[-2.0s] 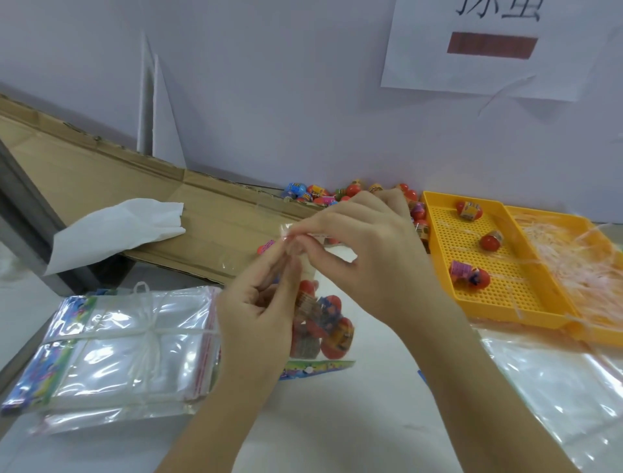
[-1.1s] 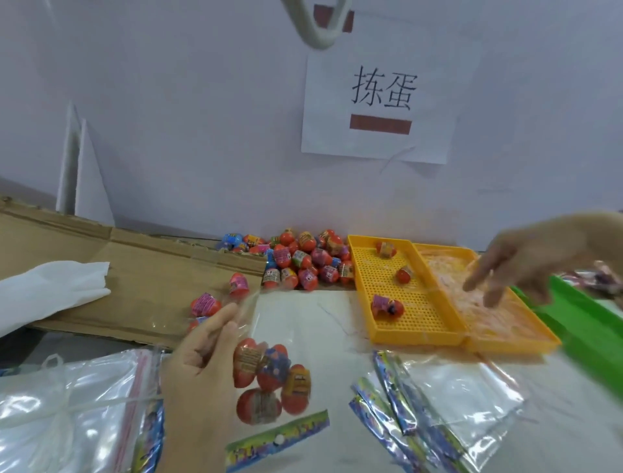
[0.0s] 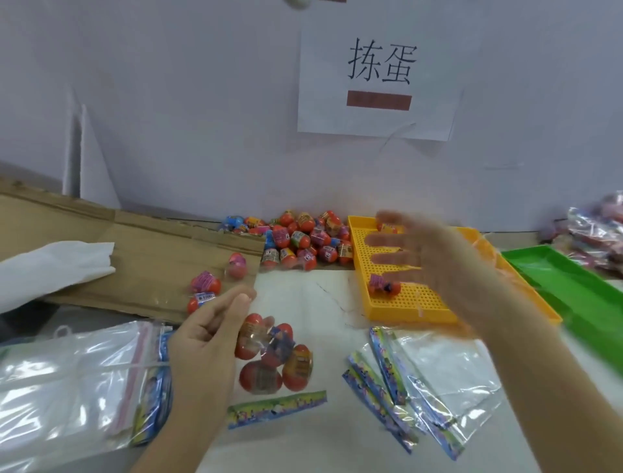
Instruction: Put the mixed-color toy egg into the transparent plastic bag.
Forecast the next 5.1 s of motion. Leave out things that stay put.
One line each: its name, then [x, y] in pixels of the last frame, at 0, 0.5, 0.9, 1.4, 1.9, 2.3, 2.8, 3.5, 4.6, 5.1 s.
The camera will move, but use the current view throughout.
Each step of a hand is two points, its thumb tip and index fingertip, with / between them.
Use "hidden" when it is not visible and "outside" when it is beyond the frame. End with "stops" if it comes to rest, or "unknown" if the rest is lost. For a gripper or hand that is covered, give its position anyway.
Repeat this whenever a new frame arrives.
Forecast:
clear bag filled with toy eggs: [274, 353] [296, 339] [277, 337] [288, 353] [284, 357] [283, 360] [284, 367] [295, 352] hidden hidden
left hand: [242, 299]/[247, 288] [260, 305]/[270, 300] [244, 305]/[252, 304] [256, 312]/[259, 296] [250, 313]/[268, 288] [245, 314]/[271, 318] [247, 326]/[249, 337] [295, 338]/[288, 295] unknown
right hand: [411, 203]/[378, 209] [316, 304]/[311, 302] [328, 302]/[324, 285] [313, 319]/[310, 307] [314, 321]/[305, 303] [315, 321]/[311, 324] [324, 328]/[322, 333] [328, 321]/[338, 321] unknown

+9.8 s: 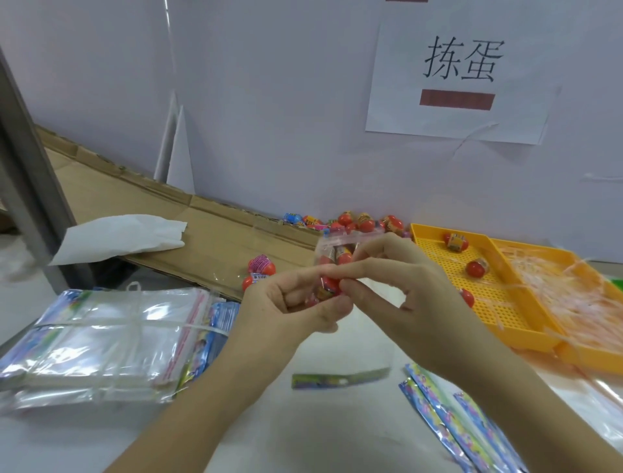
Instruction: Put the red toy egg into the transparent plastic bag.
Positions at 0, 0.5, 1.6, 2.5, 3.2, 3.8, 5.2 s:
clear plastic bag with colorful header: [343, 310] [331, 301] [245, 232] [312, 251] [309, 251] [303, 261] [241, 229]
red toy egg with pink wrapper: [327, 288] [326, 316] [241, 267] [292, 284] [301, 284] [279, 280] [222, 260]
red toy egg with blue wrapper: [251, 283] hidden [285, 283] [346, 204] [316, 246] [321, 281] [259, 251]
red toy egg with pink wrapper: [262, 265] [262, 265] hidden hidden hidden hidden [336, 251]
left hand: [352, 313]/[347, 266] [301, 266]/[325, 253] [258, 235]/[258, 236] [336, 286]/[315, 235] [306, 275]/[307, 234] [334, 297]/[310, 250] [263, 259]/[245, 223]
right hand: [340, 280]/[322, 271] [334, 296]/[342, 237] [257, 288]/[255, 285] [343, 213]/[335, 187] [321, 227]/[332, 176] [289, 248]/[302, 189] [322, 262]/[315, 239]

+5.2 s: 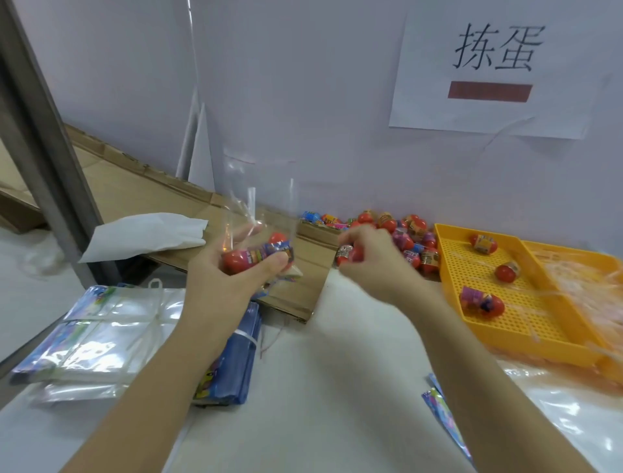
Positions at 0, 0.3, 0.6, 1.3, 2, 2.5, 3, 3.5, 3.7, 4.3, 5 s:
clear plastic bag with colorful header: [261, 229] [300, 248] [311, 258] [280, 234] [279, 236] [303, 247] [310, 253] [311, 253] [303, 242] [312, 242] [336, 295]
red toy egg with pink wrapper: [241, 260] [276, 277] [287, 288] [273, 275] [268, 277] [272, 280] [279, 285] [274, 284] [268, 278] [296, 281] [322, 322]
red toy egg with blue wrapper: [278, 252] [310, 271] [322, 286] [305, 260] [300, 265] [316, 278] [325, 287] [322, 285] [316, 277] [332, 270] [359, 317]
red toy egg with pink wrapper: [356, 253] [347, 183] [331, 197] [278, 234] [265, 239] [292, 251] [305, 260] [294, 258] [288, 250] [298, 246] [324, 296]
red toy egg with orange wrapper: [364, 260] [364, 260] [364, 260] [364, 260] [377, 255] [316, 189] [330, 218] [321, 236] [319, 229] [330, 228] [343, 274]
left hand: [283, 261]/[265, 223] [316, 293]/[299, 234] [335, 312]/[312, 225] [293, 247]/[301, 239] [288, 251]/[291, 243] [330, 276]/[310, 248] [343, 286]/[321, 242] [318, 279]/[317, 251] [321, 270]/[311, 240] [307, 251]/[318, 233] [318, 267]/[319, 246]
right hand: [342, 263]/[335, 239] [332, 182]/[353, 126] [313, 206]/[334, 152] [388, 166]/[392, 135] [372, 248]/[377, 234] [318, 189]/[322, 163] [333, 212]/[313, 199] [311, 216]/[297, 235] [318, 210]/[316, 182] [304, 213]/[314, 210] [351, 264]/[353, 240]

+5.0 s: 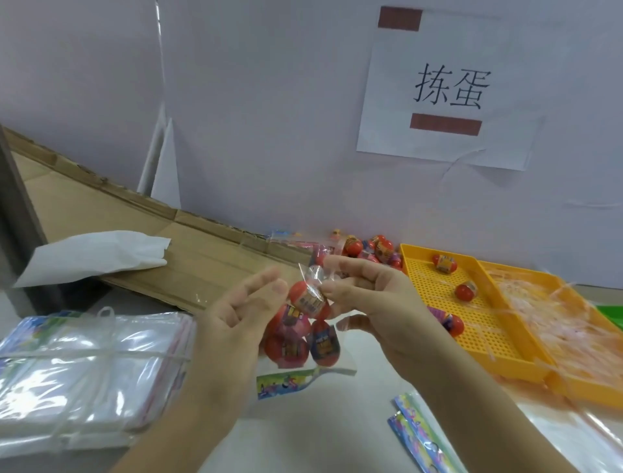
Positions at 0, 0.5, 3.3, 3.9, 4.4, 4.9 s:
clear plastic bag with colorful header: [302, 320] [304, 349] [296, 333] [308, 334] [310, 326] [307, 338]
red toy egg with pink wrapper: [286, 350] [290, 382] [276, 362] [293, 361] [295, 352] [287, 359]
red toy egg with blue wrapper: [324, 343] [329, 379] [318, 355] [332, 355] [334, 349] [328, 355]
red toy egg with pink wrapper: [289, 322] [306, 349] [282, 326] [302, 330] [300, 321] [293, 326]
red toy egg with orange wrapper: [309, 299] [329, 332] [315, 301] [328, 310] [324, 299] [322, 308]
left hand: [283, 293]/[285, 269] [302, 310]/[295, 270] [278, 286]/[277, 269] [293, 305]/[294, 291] [281, 296]/[285, 287] [287, 301]/[300, 280]
right hand: [318, 288]/[320, 263] [314, 273]/[305, 264] [385, 314]/[367, 263] [329, 300]/[316, 292] [339, 293]/[335, 278] [345, 306]/[340, 294]

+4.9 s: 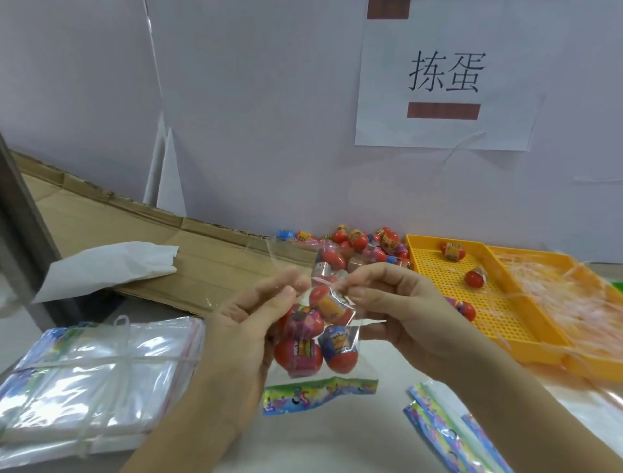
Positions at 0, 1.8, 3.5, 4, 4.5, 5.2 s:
clear plastic bag with colorful header: [316, 334] [337, 325] hidden hidden hidden hidden
clear plastic bag with colorful header: hidden hidden [495, 416] [566, 356] [313, 360] [313, 342]
red toy egg with pink wrapper: [298, 355] [318, 349] hidden hidden hidden hidden
red toy egg with blue wrapper: [338, 348] [360, 346] hidden hidden hidden hidden
red toy egg with pink wrapper: [302, 323] [323, 309] hidden hidden hidden hidden
red toy egg with orange wrapper: [332, 304] [358, 290] outside hidden hidden hidden
red toy egg with purple-pink wrapper: [446, 308] [446, 308] [446, 308] [446, 308] [446, 308] [438, 257]
left hand: [294, 298]/[305, 277] [342, 347]/[315, 292] unknown
right hand: [351, 299]/[346, 288] [399, 300]/[399, 291] unknown

